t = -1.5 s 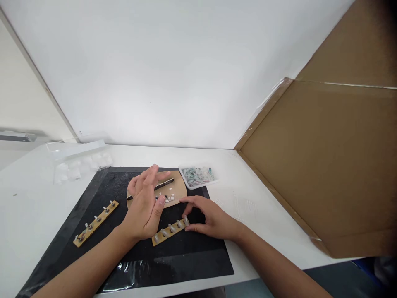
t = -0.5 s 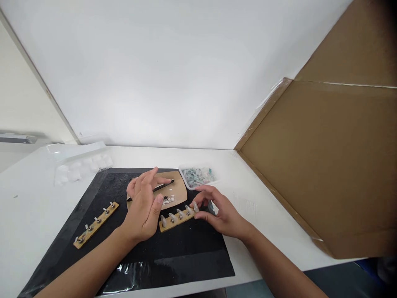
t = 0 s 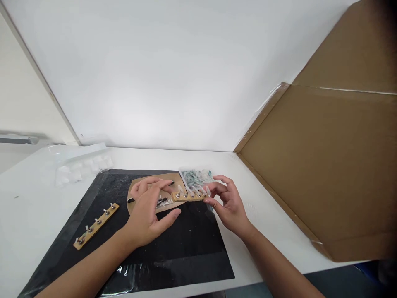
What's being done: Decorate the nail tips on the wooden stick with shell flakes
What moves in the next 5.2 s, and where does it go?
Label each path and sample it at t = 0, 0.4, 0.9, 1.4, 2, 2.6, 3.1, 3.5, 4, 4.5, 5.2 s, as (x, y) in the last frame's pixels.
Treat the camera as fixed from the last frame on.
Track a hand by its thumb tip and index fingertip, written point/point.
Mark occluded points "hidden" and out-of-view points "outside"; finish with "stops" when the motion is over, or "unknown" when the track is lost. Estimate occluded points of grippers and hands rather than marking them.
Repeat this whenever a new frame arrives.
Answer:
left hand: (176, 206)/(172, 183) (180, 206)/(176, 194) (180, 204)/(175, 196) (181, 204)/(176, 194) (180, 204)/(176, 193) (178, 202)/(175, 193) (180, 205)/(177, 196) (181, 206)/(178, 196) (181, 206)/(179, 195) (181, 207)/(180, 196) (182, 210)/(181, 199)
right hand: (205, 197)/(214, 179) (202, 201)/(212, 181) (201, 202)/(209, 179) (202, 202)/(206, 183) (202, 203)/(208, 183) (205, 205)/(209, 183) (201, 206)/(200, 197) (203, 204)/(199, 195) (203, 203)/(198, 194) (204, 203)/(199, 193) (207, 201)/(201, 194)

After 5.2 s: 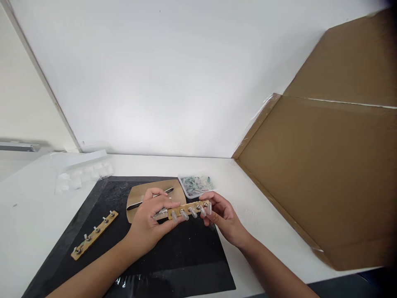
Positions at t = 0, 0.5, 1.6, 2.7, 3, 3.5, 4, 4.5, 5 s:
left hand: (181, 217)/(180, 206) (181, 217)/(181, 206) (185, 222)/(184, 212) (185, 221)/(182, 211) (183, 218)/(181, 207) (182, 216)/(180, 204) (182, 217)/(181, 204) (185, 221)/(183, 208) (186, 223)/(184, 213)
right hand: (205, 208)/(200, 201) (201, 214)/(198, 202) (196, 221)/(195, 209) (189, 223)/(192, 199) (193, 215)/(191, 204) (199, 214)/(193, 201) (204, 211)/(195, 200) (198, 217)/(195, 204) (193, 221)/(194, 205)

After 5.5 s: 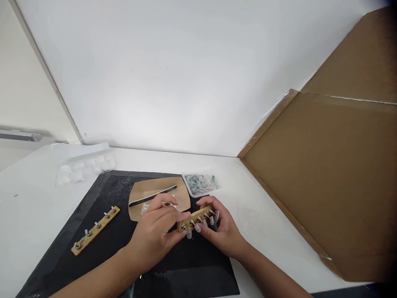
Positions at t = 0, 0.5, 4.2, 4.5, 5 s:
left hand: (189, 224)/(189, 216) (187, 223)/(188, 213) (196, 243)/(202, 242) (192, 233)/(195, 236) (178, 208)/(183, 209)
right hand: (195, 224)/(199, 206) (191, 232)/(197, 205) (363, 296)/(375, 275) (248, 234)/(246, 216) (203, 176)/(191, 176)

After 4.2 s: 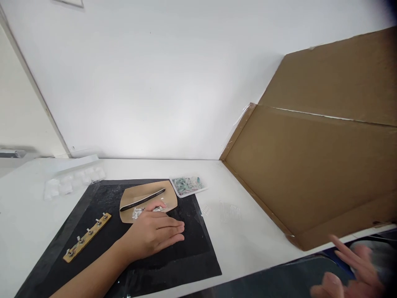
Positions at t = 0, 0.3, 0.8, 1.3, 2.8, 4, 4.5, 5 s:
wooden stick with five small nail tips: (87, 238) (87, 238) (87, 238) (87, 238) (87, 238) (87, 238) (120, 243) (160, 249)
left hand: (181, 233)/(186, 230) (178, 225)/(180, 227) (165, 205)/(169, 205) (152, 208)/(171, 186) (170, 212)/(166, 179) unknown
right hand: (305, 254)/(310, 236) (223, 220)/(220, 204) (186, 176)/(176, 178) (176, 183)/(175, 184) (194, 179)/(161, 181) (200, 185)/(181, 171) (202, 185)/(182, 171) (201, 185)/(184, 170)

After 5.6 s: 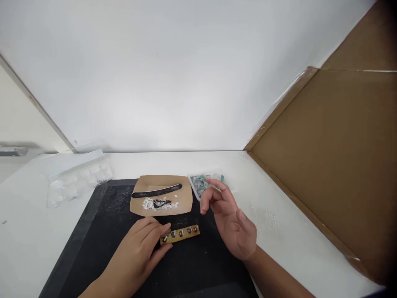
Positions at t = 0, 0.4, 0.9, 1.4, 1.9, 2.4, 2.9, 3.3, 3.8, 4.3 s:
wooden stick with five small nail tips: (180, 235) (180, 235) (181, 240) (181, 247) stops
left hand: (169, 242)/(173, 227) (169, 244)/(173, 235) (168, 246)/(169, 241) (169, 253)/(172, 247) (165, 252)/(168, 248) (164, 251)/(166, 250) (167, 251)/(165, 252) (166, 251)/(164, 249) stops
right hand: (239, 204)/(206, 181) (205, 225)/(188, 210) (214, 190)/(209, 177) (226, 177)/(220, 170) (213, 185)/(213, 184) (214, 183)/(213, 179) (215, 183)/(217, 171) (213, 185)/(214, 173) (208, 189)/(209, 176) (210, 188)/(211, 175)

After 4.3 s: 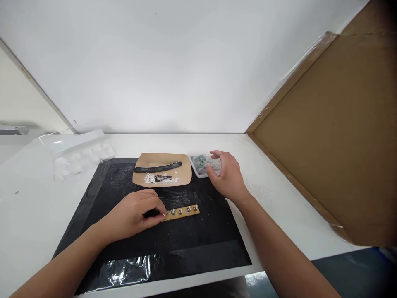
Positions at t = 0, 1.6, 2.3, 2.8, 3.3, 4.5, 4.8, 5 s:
right hand: (208, 164)/(210, 153) (210, 154)/(211, 153) (217, 150)/(213, 156) (262, 168)/(286, 149) (239, 168)/(228, 172) (253, 169)/(233, 159) (249, 168)/(236, 157) (249, 168)/(236, 157)

